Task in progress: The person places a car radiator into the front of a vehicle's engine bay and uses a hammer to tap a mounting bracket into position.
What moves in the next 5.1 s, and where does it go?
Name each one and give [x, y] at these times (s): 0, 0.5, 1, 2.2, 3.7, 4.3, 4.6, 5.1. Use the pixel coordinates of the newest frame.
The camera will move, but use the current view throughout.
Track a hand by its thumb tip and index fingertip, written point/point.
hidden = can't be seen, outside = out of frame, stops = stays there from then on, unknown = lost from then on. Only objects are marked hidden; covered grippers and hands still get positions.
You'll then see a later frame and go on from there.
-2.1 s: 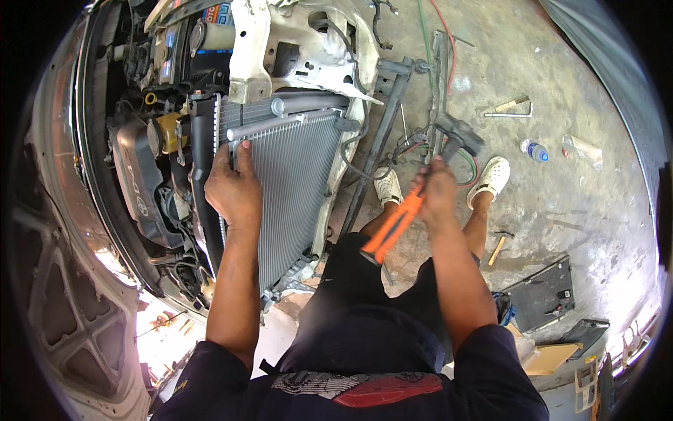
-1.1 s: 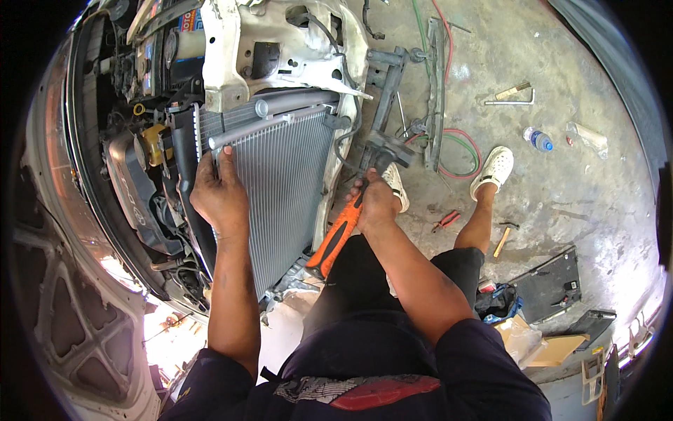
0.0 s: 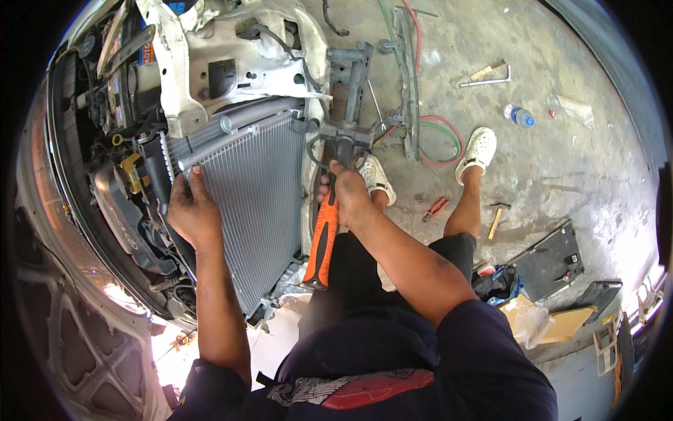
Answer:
orange-handled sledge hammer: [331, 202] [480, 207] [556, 185] [518, 194] stops
silver finned radiator (condenser): [254, 202] [253, 203] [248, 199] [258, 198] [246, 193] [246, 195] [245, 177] [236, 223]
left hand: [194, 170]/[189, 177] [205, 181]/[181, 174] [197, 203]/[177, 197] [301, 137]/[292, 125] [302, 140]/[289, 128] [303, 134]/[293, 130] [314, 163]/[298, 135] [256, 224]/[208, 214]
right hand: [335, 163]/[332, 171] [482, 192]/[477, 196] [555, 189]/[552, 189] [397, 221]/[393, 209] [308, 137]/[323, 127] [310, 130]/[323, 127] [319, 133]/[333, 128] [324, 165]/[304, 146]

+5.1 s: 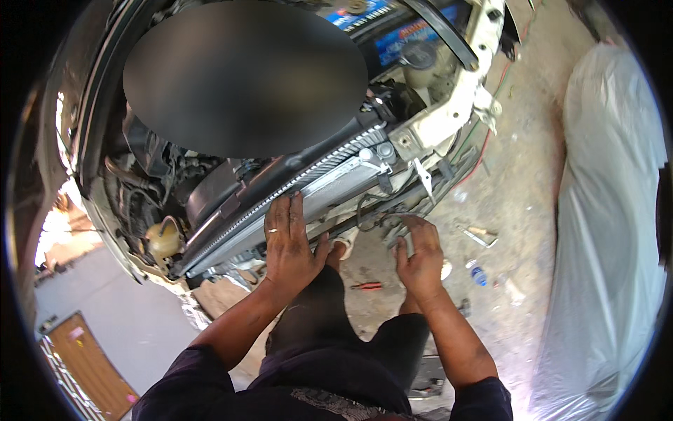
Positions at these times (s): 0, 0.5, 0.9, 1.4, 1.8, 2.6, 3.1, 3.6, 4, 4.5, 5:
silver finned radiator (condenser): [289, 210] [285, 222] [284, 232] [288, 235] [287, 224] [291, 220] [289, 215] [290, 220] [286, 211] [299, 199] [302, 198]
left hand: [322, 235]/[297, 192] [327, 224]/[305, 191] [335, 230]/[312, 197] [339, 226]/[314, 197] [357, 212]/[331, 178] [381, 197]/[359, 164] [374, 192]/[358, 163] [376, 152]/[347, 152] [370, 145]/[344, 144] [364, 134]/[341, 128] [367, 135]/[340, 123]
right hand: [403, 241]/[405, 220] [382, 187]/[365, 160] [394, 185]/[372, 163] [396, 184]/[376, 165] [440, 184]/[413, 153] [436, 88]/[427, 57] [434, 83]/[422, 52] [402, 196]/[398, 165] [389, 172]/[376, 147] [382, 157]/[371, 141] [379, 156]/[366, 138]

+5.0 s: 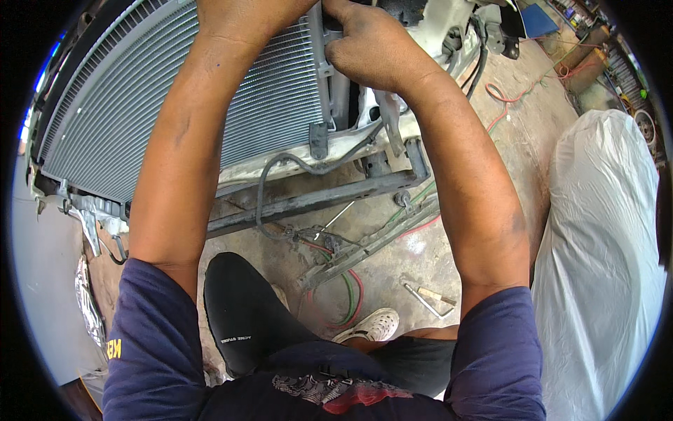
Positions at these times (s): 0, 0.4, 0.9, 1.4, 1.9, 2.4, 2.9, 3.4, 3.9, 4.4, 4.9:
silver finned radiator (condenser): [189, 105] [192, 102] [177, 105] [170, 98] [164, 96] [158, 98] [176, 94] [168, 103] [168, 105] [166, 108] [169, 102]
right hand: [325, 33]/[316, 15] [341, 44]/[328, 23] [341, 47]/[327, 25] [355, 47]/[333, 7] [372, 50]/[349, 26] [351, 55]/[341, 29] [361, 55]/[343, 29] [361, 51]/[342, 27] [360, 55]/[341, 26] [357, 53]/[342, 30] [358, 53]/[343, 32]

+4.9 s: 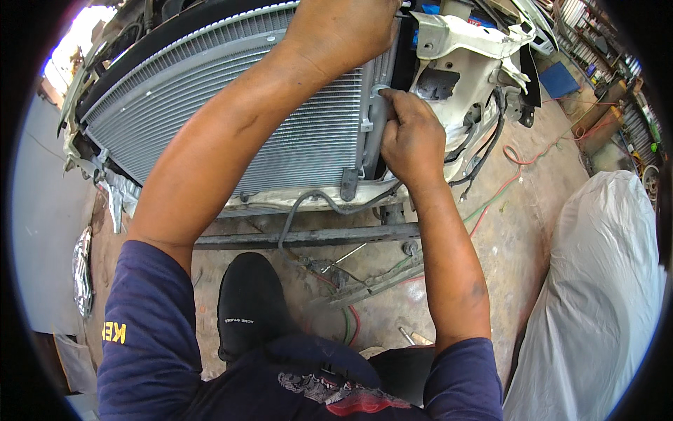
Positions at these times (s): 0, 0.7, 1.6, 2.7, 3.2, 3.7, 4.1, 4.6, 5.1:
silver finned radiator (condenser): [237, 121] [244, 119] [213, 118] [198, 131] [227, 137] [219, 131] [220, 123] [241, 104] [251, 97]
thin black cable: [388, 14] outside [367, 44] hidden [373, 47] stops
left hand: [382, 17]/[373, 17] outside [370, 116]/[362, 68] [388, 69]/[331, 31] [372, 63]/[320, 21] [382, 67]/[332, 22] [386, 66]/[342, 26] [418, 46]/[398, 15] [438, 49]/[413, 16]
right hand: [396, 118]/[387, 97] [396, 121]/[386, 96] [406, 124]/[395, 96] [410, 115]/[400, 95] [401, 114]/[391, 95] [412, 110]/[403, 92] [419, 109]/[409, 91] [435, 102]/[434, 81] [419, 95]/[436, 74]

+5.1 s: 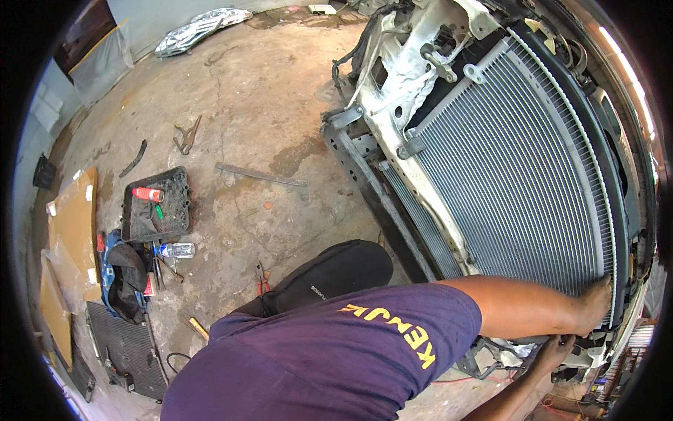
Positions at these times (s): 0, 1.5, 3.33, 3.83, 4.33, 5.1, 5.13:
silver finned radiator (condenser): [515, 184] [525, 227] [534, 270] [535, 245] [533, 214] [518, 244] [516, 244]
left hand: [588, 328]/[603, 302] [403, 151]/[386, 118] [587, 250]/[611, 225] unknown
right hand: [561, 329]/[573, 328] [558, 333]/[571, 316] [556, 301]/[573, 289] outside [251, 400]/[249, 400] outside outside

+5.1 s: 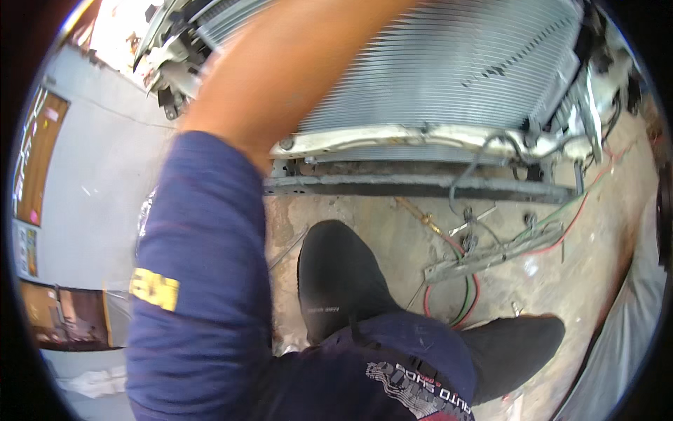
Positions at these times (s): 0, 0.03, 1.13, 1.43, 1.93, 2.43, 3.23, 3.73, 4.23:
orange-handled sledge hammer: hidden hidden [332, 180] [354, 178] [342, 181] [339, 268] [533, 226] [527, 217] [510, 246]
silver finned radiator (condenser): [421, 63] [424, 65] [397, 32] [403, 31] [398, 26] [375, 55] [416, 46] stops
right hand: outside outside [324, 159]/[340, 137] [343, 156]/[365, 136] [337, 157]/[359, 134] [313, 177]/[323, 137] [556, 179]/[554, 177] [541, 168]/[541, 164] [512, 204]/[542, 183]

